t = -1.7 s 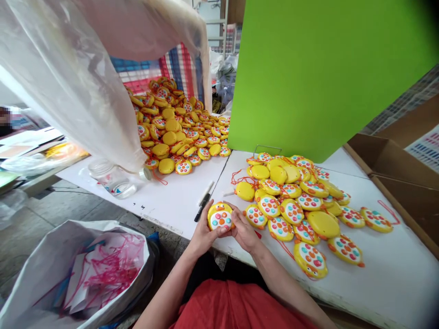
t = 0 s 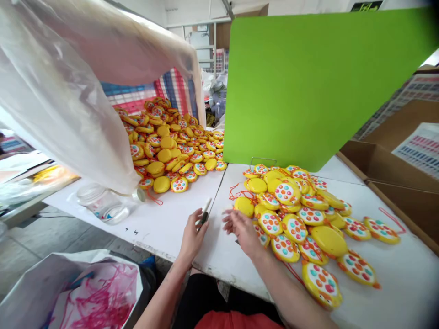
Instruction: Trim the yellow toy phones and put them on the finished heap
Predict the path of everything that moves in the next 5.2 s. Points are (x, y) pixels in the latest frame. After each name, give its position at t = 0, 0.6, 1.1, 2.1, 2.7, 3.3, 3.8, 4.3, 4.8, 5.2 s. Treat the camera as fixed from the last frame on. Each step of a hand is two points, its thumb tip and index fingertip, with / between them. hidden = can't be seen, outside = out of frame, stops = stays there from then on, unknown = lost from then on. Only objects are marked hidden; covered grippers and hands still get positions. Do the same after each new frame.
yellow toy phone: (180, 185) (182, 187) (204, 216) (211, 236) (211, 237) (213, 238) (216, 240) (213, 252) (250, 222) (274, 191)
black marker pen: (202, 221) (202, 233) stops
left hand: (206, 222)/(201, 210) (191, 193)/(186, 188) (206, 223)/(200, 224) (206, 231)/(205, 220) (214, 243)/(201, 219) (218, 253)/(206, 219) (206, 227)/(209, 228) (202, 231)/(207, 241) (204, 223)/(203, 215) (203, 217)/(190, 200)
right hand: (236, 212)/(230, 211) (211, 235)/(206, 238) (218, 230)/(212, 218) (217, 236)/(213, 220) (224, 227)/(213, 219) (214, 249)/(211, 225) (226, 228)/(207, 252) (225, 237)/(221, 261) (254, 230)/(254, 219) (260, 223)/(262, 209)

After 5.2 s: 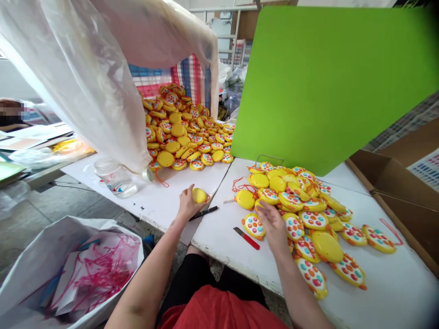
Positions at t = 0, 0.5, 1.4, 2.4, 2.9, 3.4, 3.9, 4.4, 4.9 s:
yellow toy phone: (199, 196) (224, 221) (227, 227) (232, 227) (232, 229) (231, 232) (230, 230) (227, 229) (227, 229)
left hand: (206, 203)/(195, 185) (230, 234)/(225, 206) (230, 237)/(224, 212) (210, 215)/(220, 210) (224, 226)/(217, 225) (209, 215)/(208, 213) (237, 241)/(223, 209) (234, 243)/(221, 209) (230, 234)/(222, 212)
right hand: (260, 212)/(263, 201) (232, 223)/(229, 203) (238, 221)/(229, 210) (239, 221)/(234, 213) (238, 226)/(234, 213) (239, 226)/(234, 214) (239, 222)/(233, 213) (235, 225)/(232, 211) (236, 223)/(230, 213)

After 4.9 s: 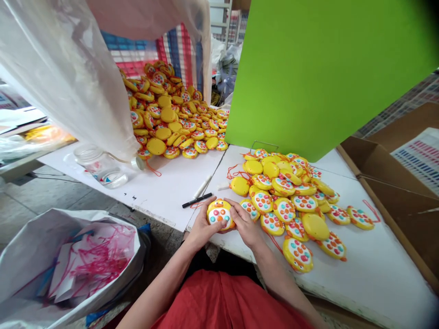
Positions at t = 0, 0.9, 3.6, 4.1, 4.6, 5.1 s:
yellow toy phone: (221, 215) (282, 170) (268, 171) stops
yellow toy phone: hidden hidden hidden hidden (219, 137) (206, 193)
left hand: (224, 219)/(216, 199) (230, 231)/(231, 216) (198, 161)/(190, 158) (214, 140)/(213, 135) (207, 142)/(203, 135) (200, 204)/(188, 192)
right hand: (230, 208)/(224, 199) (266, 183)/(271, 173) (179, 226)/(184, 226) unknown

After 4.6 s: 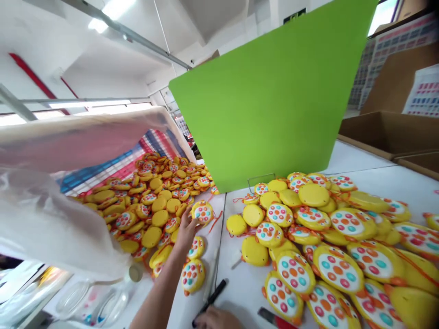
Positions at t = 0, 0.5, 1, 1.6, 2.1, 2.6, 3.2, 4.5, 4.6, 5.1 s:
yellow toy phone: (202, 212) (205, 309) (241, 328) outside (243, 328) (303, 231) stops
yellow toy phone: (193, 275) (193, 275) (193, 275) (193, 275) (193, 275) (196, 271) (242, 319) outside stops
left hand: (198, 215)/(192, 207) outside/(190, 307) outside/(225, 305) outside/(225, 305) (225, 328)/(224, 301) (204, 274)/(189, 260) (232, 326)/(229, 298) outside/(228, 301) outside/(228, 300) outside/(228, 301)

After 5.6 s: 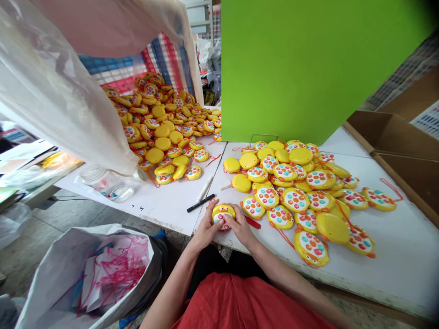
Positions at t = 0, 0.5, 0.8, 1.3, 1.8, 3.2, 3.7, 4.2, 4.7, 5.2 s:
yellow toy phone: (223, 216) (221, 218) (217, 221) (216, 226) (217, 225) (219, 226) (219, 226) (216, 221) (235, 207) (279, 177)
red utility knife: (252, 222) (243, 222) (239, 222) (242, 226) (244, 228) (233, 225) (230, 225) (234, 207) (237, 209) (240, 212)
left hand: (224, 220)/(218, 200) (227, 226)/(215, 202) (220, 220)/(214, 207) (214, 214)/(216, 212) (215, 214)/(216, 212) (217, 214)/(219, 211) (218, 214)/(219, 211) (210, 210)/(214, 207) (219, 215)/(219, 201) (198, 180)/(198, 173)
right hand: (225, 215)/(224, 207) (237, 220)/(231, 210) (245, 226)/(237, 219) (245, 231)/(243, 227) (247, 233)/(245, 227) (235, 225)/(233, 228) (234, 225)/(232, 228) (233, 217)/(231, 203) (239, 202)/(240, 196) (219, 222)/(216, 218)

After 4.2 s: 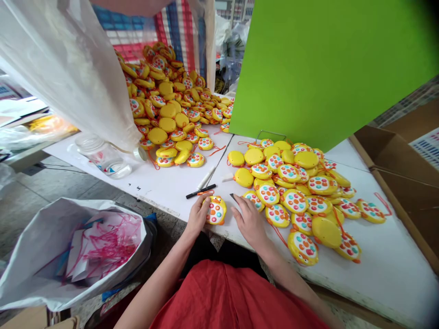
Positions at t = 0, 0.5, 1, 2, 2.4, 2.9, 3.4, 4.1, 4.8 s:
yellow toy phone: (215, 210) (237, 199) (287, 175) stops
yellow toy phone: (195, 160) (195, 160) (195, 158) (228, 206) (228, 207) (226, 211) (227, 209) (286, 160) (286, 160)
yellow toy phone: (182, 157) (182, 157) (182, 157) (182, 157) (182, 157) (182, 157) (182, 157) (187, 158) (216, 179)
left hand: (211, 199)/(214, 196) (222, 205)/(221, 192) (200, 168)/(201, 160) (232, 216)/(222, 191) (231, 214)/(221, 191) (223, 204)/(223, 196) (233, 222)/(221, 193) (197, 168)/(190, 154) (207, 178)/(205, 173)
right hand: (233, 209)/(232, 195) (242, 195)/(243, 189) (219, 212)/(216, 208) (235, 206)/(233, 193) (238, 204)/(231, 195) (235, 206)/(228, 196) (232, 208)/(228, 196) (219, 205)/(214, 203) (224, 202)/(221, 192)

